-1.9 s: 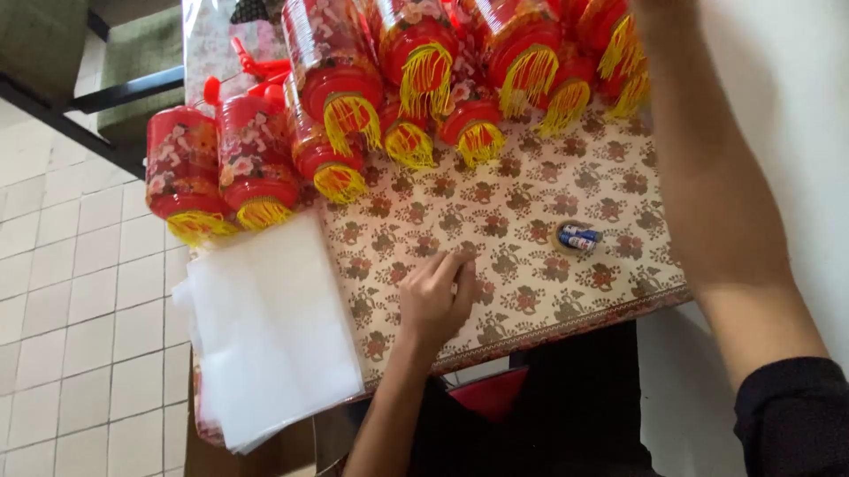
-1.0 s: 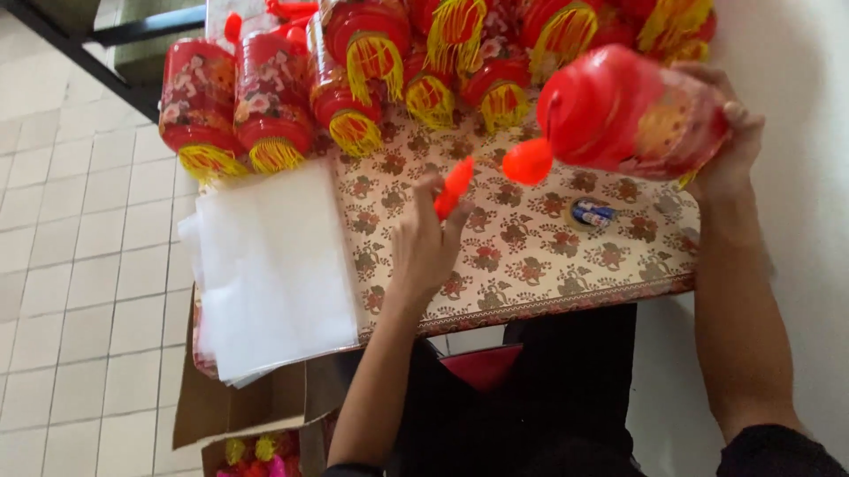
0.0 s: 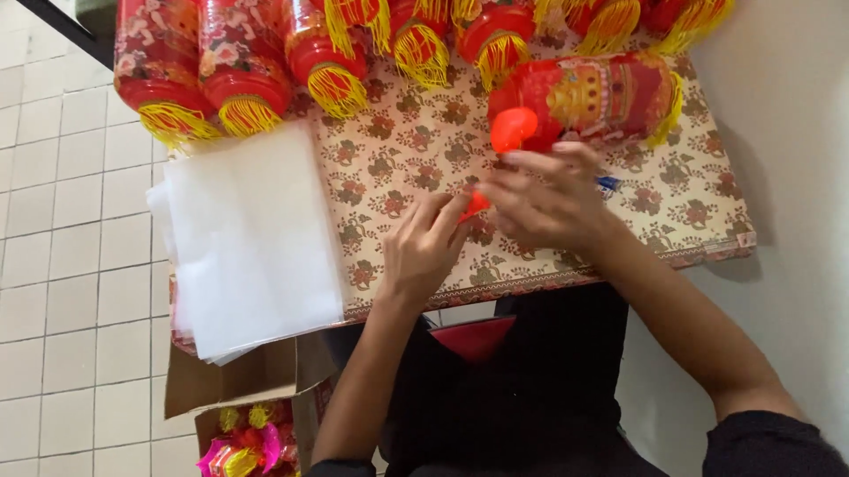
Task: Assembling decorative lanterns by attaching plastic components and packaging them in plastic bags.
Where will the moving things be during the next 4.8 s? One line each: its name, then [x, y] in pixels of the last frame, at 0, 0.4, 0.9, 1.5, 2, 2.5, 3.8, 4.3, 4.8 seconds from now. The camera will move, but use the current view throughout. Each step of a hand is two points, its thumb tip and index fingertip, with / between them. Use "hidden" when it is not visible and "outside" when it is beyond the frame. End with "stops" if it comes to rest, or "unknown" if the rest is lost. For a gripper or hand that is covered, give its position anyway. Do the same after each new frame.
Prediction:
left hand: [475, 214]/[469, 197] [483, 218]/[472, 201] [495, 235]/[467, 195] [485, 224]/[471, 205] [494, 226]/[471, 203] [491, 228]/[473, 204] [496, 234]/[478, 203] [496, 232]/[477, 205] [489, 222]/[474, 196]
right hand: [505, 198]/[499, 176] [488, 212]/[490, 186] [491, 221]/[491, 188] [493, 222]/[491, 190] [494, 223]/[492, 191] [493, 226]/[492, 193] [490, 226]/[487, 199] [489, 224]/[487, 199] [492, 219]/[486, 195]

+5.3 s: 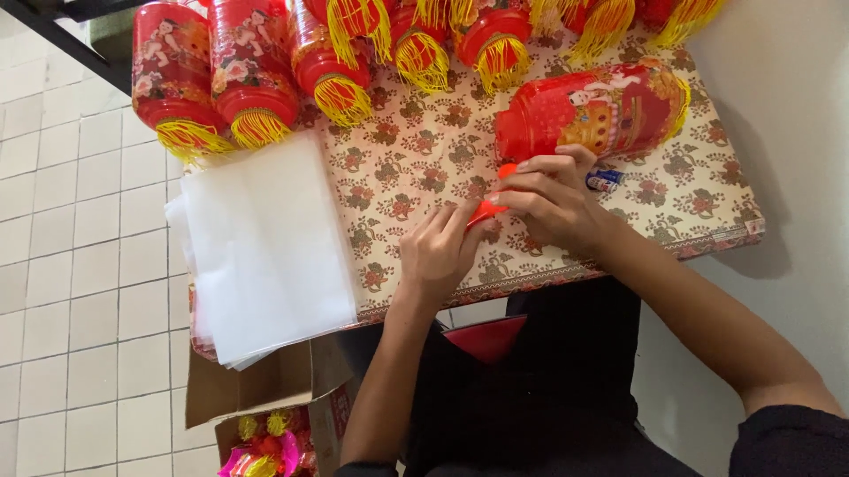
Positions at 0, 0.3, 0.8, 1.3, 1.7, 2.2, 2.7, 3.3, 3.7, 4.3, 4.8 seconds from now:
orange plastic lantern handle: [475, 216] [464, 203] [466, 226] [462, 209] [479, 214] [477, 212] [478, 203] [450, 194] [457, 193] [466, 205] [467, 207]
left hand: [495, 225]/[480, 202] [477, 213]/[469, 195] [498, 229]/[489, 198] [485, 216]/[477, 190] [490, 216]/[495, 199] [485, 216]/[492, 197] [486, 207]/[490, 186] [469, 204]/[452, 177] [466, 202]/[457, 185] [473, 215]/[463, 195] [471, 217]/[466, 199]
right hand: [496, 210]/[489, 196] [497, 200]/[501, 202] [506, 196]/[491, 188] [496, 203]/[490, 202] [494, 222]/[502, 222] [484, 217]/[500, 218] [488, 212]/[505, 211] [497, 191]/[492, 165] [496, 190]/[502, 174] [497, 200]/[487, 195] [497, 202]/[483, 196]

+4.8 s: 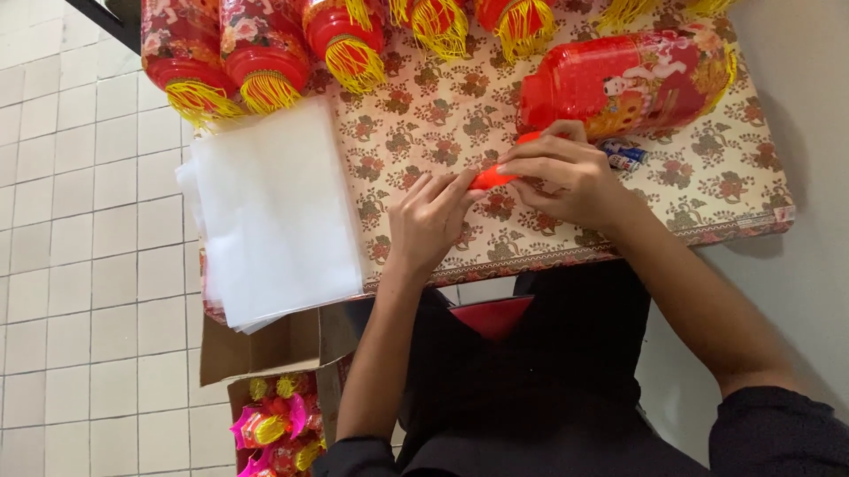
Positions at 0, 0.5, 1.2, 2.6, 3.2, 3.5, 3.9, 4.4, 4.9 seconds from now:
orange plastic lantern handle: [479, 182] [481, 183] [464, 171] [471, 181] [473, 174] [471, 182] [474, 182] [469, 193] [477, 185]
left hand: [482, 192]/[478, 173] [485, 194]/[481, 175] [431, 176]/[429, 161] [448, 188]/[439, 165] [425, 176]/[415, 138] [401, 179]/[434, 164] [433, 178]/[444, 201] [422, 178]/[452, 185] [463, 186]/[453, 174]
right hand: [510, 177]/[496, 171] [508, 179]/[498, 174] [511, 169]/[511, 156] [507, 190]/[507, 160] [507, 188]/[508, 151] [509, 191]/[508, 156] [508, 190]/[509, 157] [502, 195]/[499, 165] [502, 198]/[515, 173]

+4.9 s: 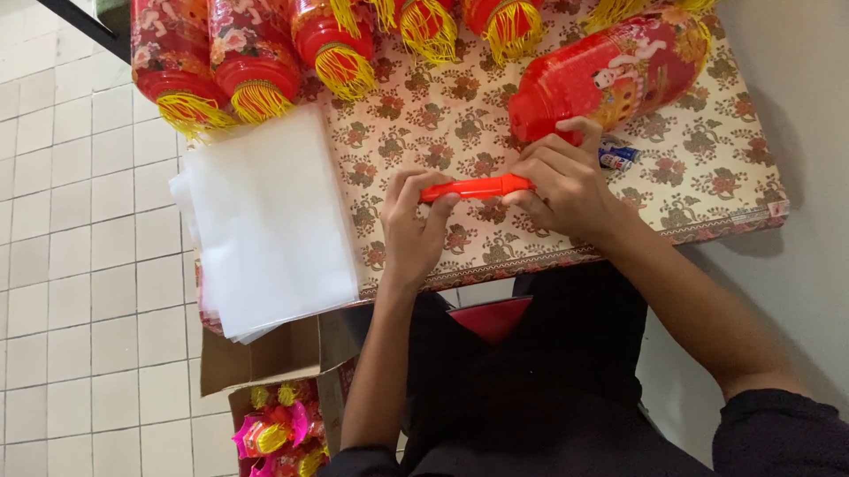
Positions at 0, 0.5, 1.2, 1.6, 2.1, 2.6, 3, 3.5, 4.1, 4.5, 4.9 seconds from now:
red lantern with yellow tassel: [612, 74] [612, 74] [612, 74] [612, 74] [612, 74] [613, 58] [466, 113] [437, 129] [469, 113] [454, 103] [462, 102]
orange plastic lantern handle: [471, 189] [472, 193] [475, 191] [478, 193] [480, 189] [422, 159] [368, 103] [364, 121] [401, 113] stops
left hand: [458, 190]/[447, 178] [465, 197]/[460, 181] [480, 203]/[464, 178] [482, 205]/[469, 184] [472, 201]/[461, 180] [469, 180]/[443, 152] [435, 128]/[416, 89] [407, 117]/[379, 103] [465, 153]/[408, 96] [450, 138]/[418, 104] [455, 133]/[409, 78]
right hand: [497, 202]/[509, 176] [493, 203]/[504, 174] [492, 200]/[499, 170] [491, 203]/[501, 171] [495, 201]/[509, 154] [555, 121]/[625, 28] [517, 86]/[518, 106] [496, 136]/[487, 115] [534, 117]/[511, 91] [525, 109]/[503, 90] [534, 105]/[513, 73]

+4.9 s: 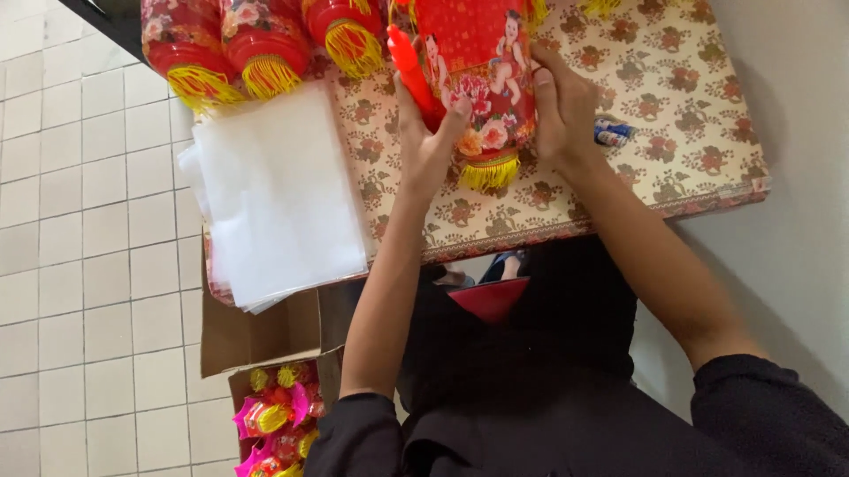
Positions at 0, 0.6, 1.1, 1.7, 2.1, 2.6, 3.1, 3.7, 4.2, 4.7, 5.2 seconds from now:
red lantern with yellow tassel: [478, 69] [518, 45] [465, 50] [469, 43] [466, 56] [536, 66] [534, 67] [402, 45] [356, 51] [381, 55] [395, 63]
orange plastic lantern handle: [414, 77] [475, 107] [387, 78] [411, 80] [397, 78] [474, 115] [467, 122] [356, 104] [312, 104] [328, 90] [326, 83]
left hand: [468, 101]/[423, 51] [505, 114]/[452, 43] [426, 86]/[413, 62] [458, 96]/[457, 104] [436, 89]/[443, 72] [515, 139]/[470, 57] [514, 142]/[474, 68] [406, 106]/[380, 82] [334, 97]/[352, 66] [344, 95]/[370, 62] [358, 112]/[381, 74]
right hand: [543, 75]/[523, 47] [575, 9]/outside [524, 89]/[528, 94] [487, 115]/[471, 60] [520, 105]/[506, 32] [611, 36]/outside [608, 46]/[571, 11] [476, 111]/[491, 131] [477, 126]/[471, 119] [484, 123]/[480, 122] [515, 101]/[504, 66]

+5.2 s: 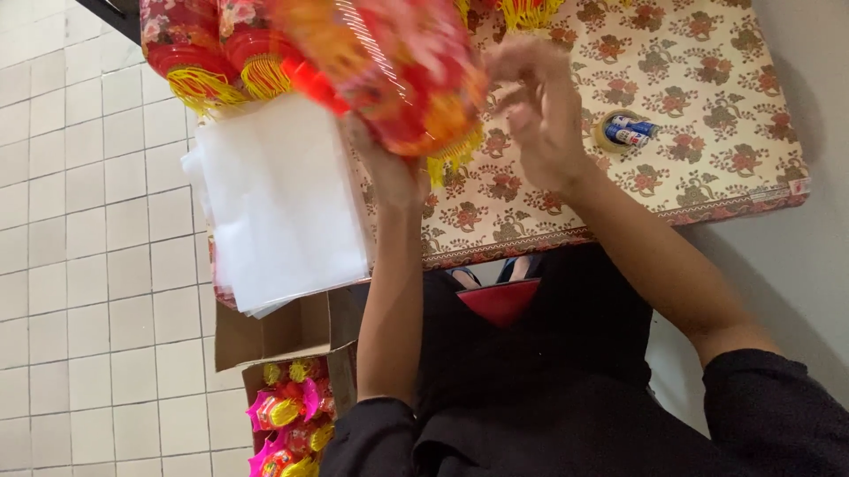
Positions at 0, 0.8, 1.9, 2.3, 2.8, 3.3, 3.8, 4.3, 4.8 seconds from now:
red lantern with yellow tassel: [387, 64] [392, 55] [371, 55] [326, 64] [386, 59] [526, 59] [544, 50] [540, 62] [551, 74]
orange plastic lantern handle: [316, 86] [409, 144] [348, 109] [320, 116] [334, 95] [461, 87] [448, 133] [418, 115] [413, 133]
left hand: [349, 116]/[374, 75] [377, 115]/[373, 68] [407, 110]/[340, 82] [348, 119]/[328, 79] [370, 123]/[350, 69] [448, 104]/[457, 58] [439, 103]/[451, 90] [429, 85]/[451, 87] [442, 60]/[437, 38]
right hand: [512, 105]/[501, 66] [523, 71]/[509, 78] [471, 127]/[482, 151] [463, 140]/[471, 161] [499, 114]/[495, 116] [523, 106]/outside [540, 91]/outside [559, 122]/outside [597, 111]/outside

